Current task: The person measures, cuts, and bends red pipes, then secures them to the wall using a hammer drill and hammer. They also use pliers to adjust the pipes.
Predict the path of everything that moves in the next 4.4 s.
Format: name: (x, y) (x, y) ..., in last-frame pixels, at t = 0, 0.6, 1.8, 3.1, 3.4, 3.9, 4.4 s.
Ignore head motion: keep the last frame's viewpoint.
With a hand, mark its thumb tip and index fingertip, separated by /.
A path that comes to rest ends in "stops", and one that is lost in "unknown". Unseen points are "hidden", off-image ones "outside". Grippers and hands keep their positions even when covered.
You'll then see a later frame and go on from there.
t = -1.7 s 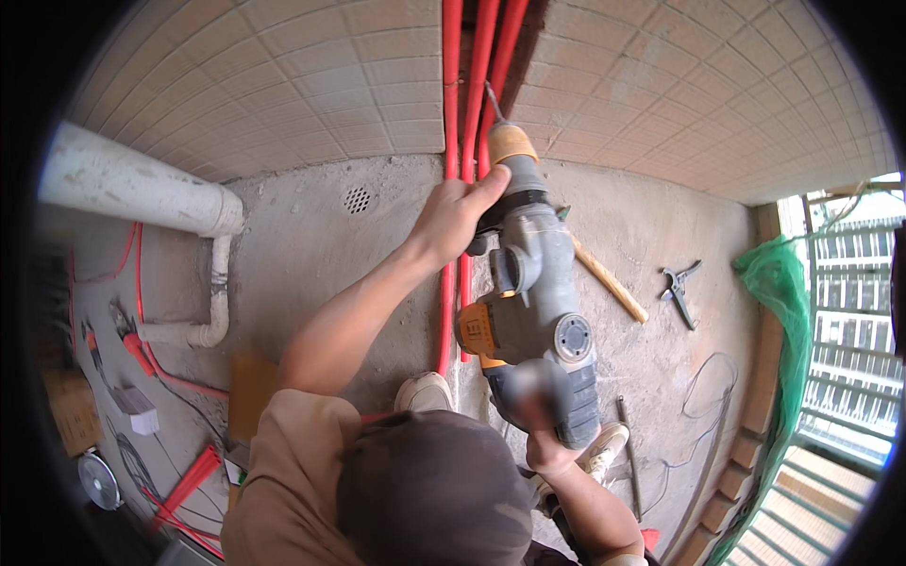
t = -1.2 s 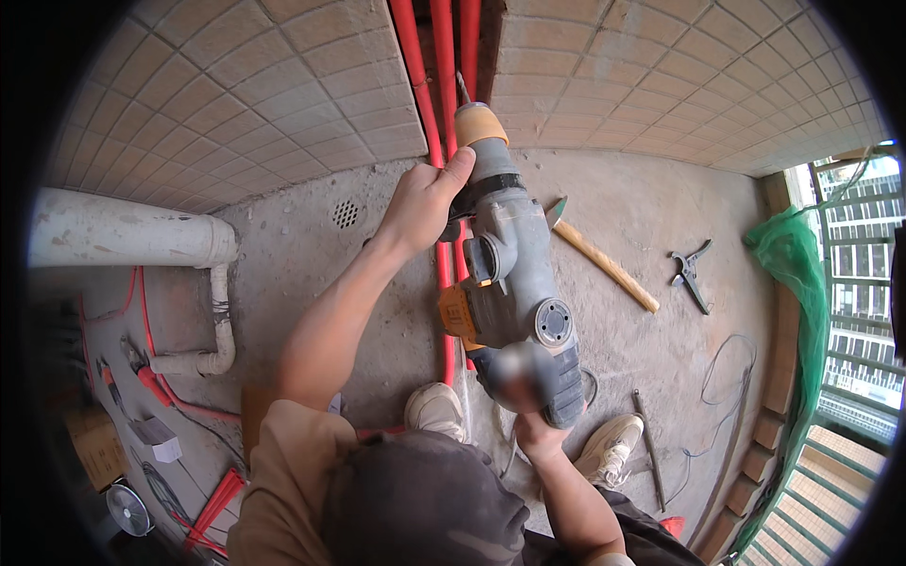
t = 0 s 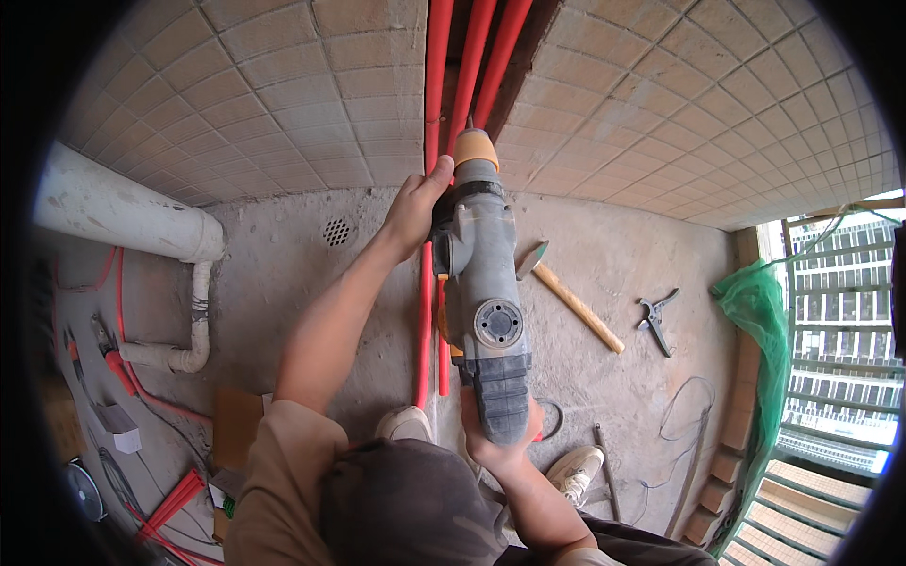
gray and orange hammer drill: (486, 276) (491, 334) hidden hidden hidden hidden hidden
left hand: (441, 155)/(451, 191) (449, 222)/(455, 260) unknown
right hand: (467, 396)/(476, 389) (472, 451)/(486, 451) unknown

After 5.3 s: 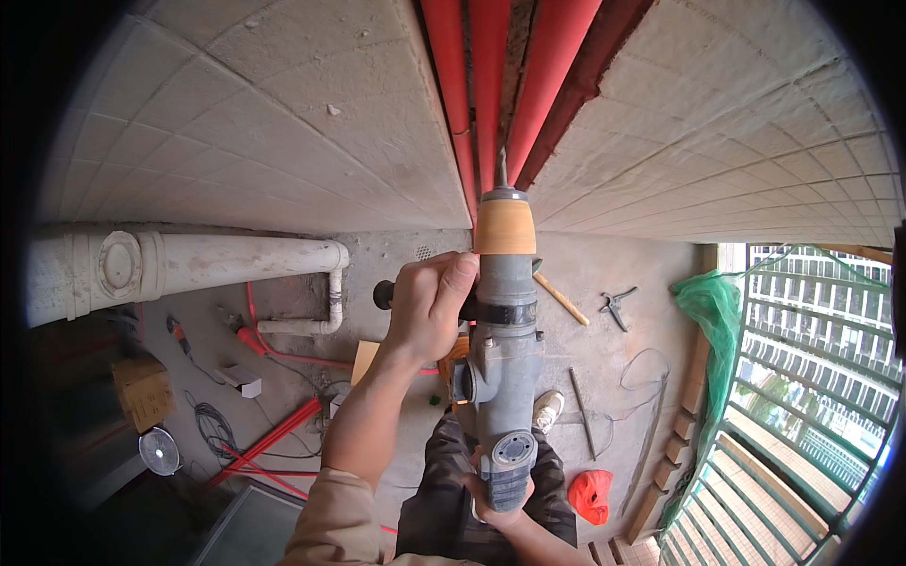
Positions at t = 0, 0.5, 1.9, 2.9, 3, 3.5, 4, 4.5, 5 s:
gray and orange hammer drill: (505, 372) (500, 379) (521, 379) (492, 446) (503, 440) (533, 373) (549, 359) (549, 334) (532, 421)
left hand: (470, 254)/(470, 287) (474, 262)/(470, 288) (473, 253)/(484, 281) (473, 355)/(486, 365) (483, 345)/(492, 359) (499, 253)/(497, 291) (497, 235)/(521, 275) (492, 199)/(514, 253) (499, 324)/(511, 344)
right hand: (464, 476)/(477, 458) (443, 480)/(462, 460) (471, 485)/(484, 475) (452, 532)/(467, 516) (461, 526)/(473, 511) (487, 484)/(507, 467) (508, 485)/(524, 473) (504, 474)/(523, 453) (489, 503)/(509, 491)

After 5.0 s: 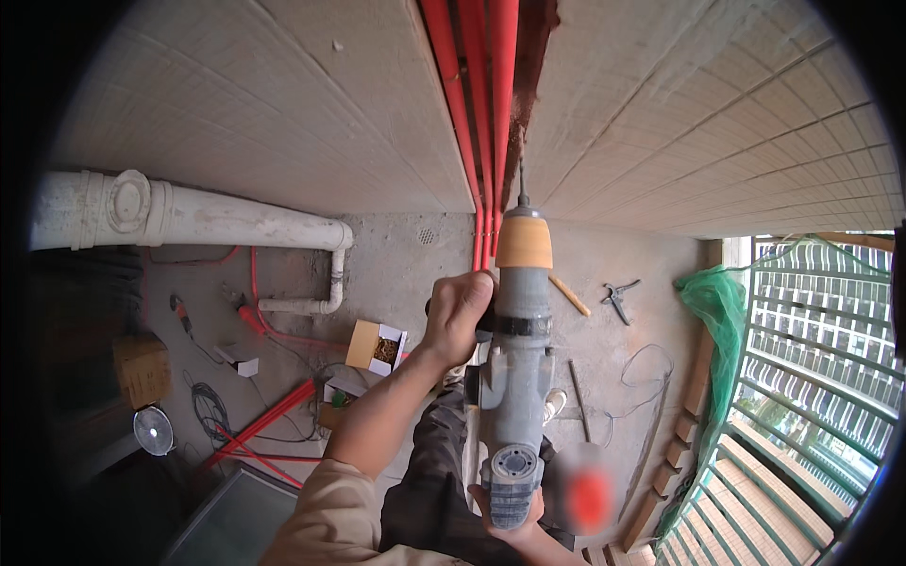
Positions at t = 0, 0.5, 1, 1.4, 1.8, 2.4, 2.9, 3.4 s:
gray and orange hammer drill: (518, 385) (510, 310) (511, 286) (504, 284) (501, 286) (489, 281) (500, 278) (507, 269)
left hand: (482, 271)/(498, 300) (486, 253)/(486, 278) (494, 232)/(490, 251) (490, 226)/(487, 246) (489, 228)/(487, 250) (485, 220)/(485, 243) (486, 216)/(490, 234) (490, 207)/(495, 230)
right hand: (471, 482)/(493, 467) (499, 385)/(508, 380) (493, 346)/(493, 346) (478, 345)/(485, 342) (478, 350)/(486, 343) (463, 343)/(470, 335) (477, 338)/(484, 336) (486, 330)/(494, 322)

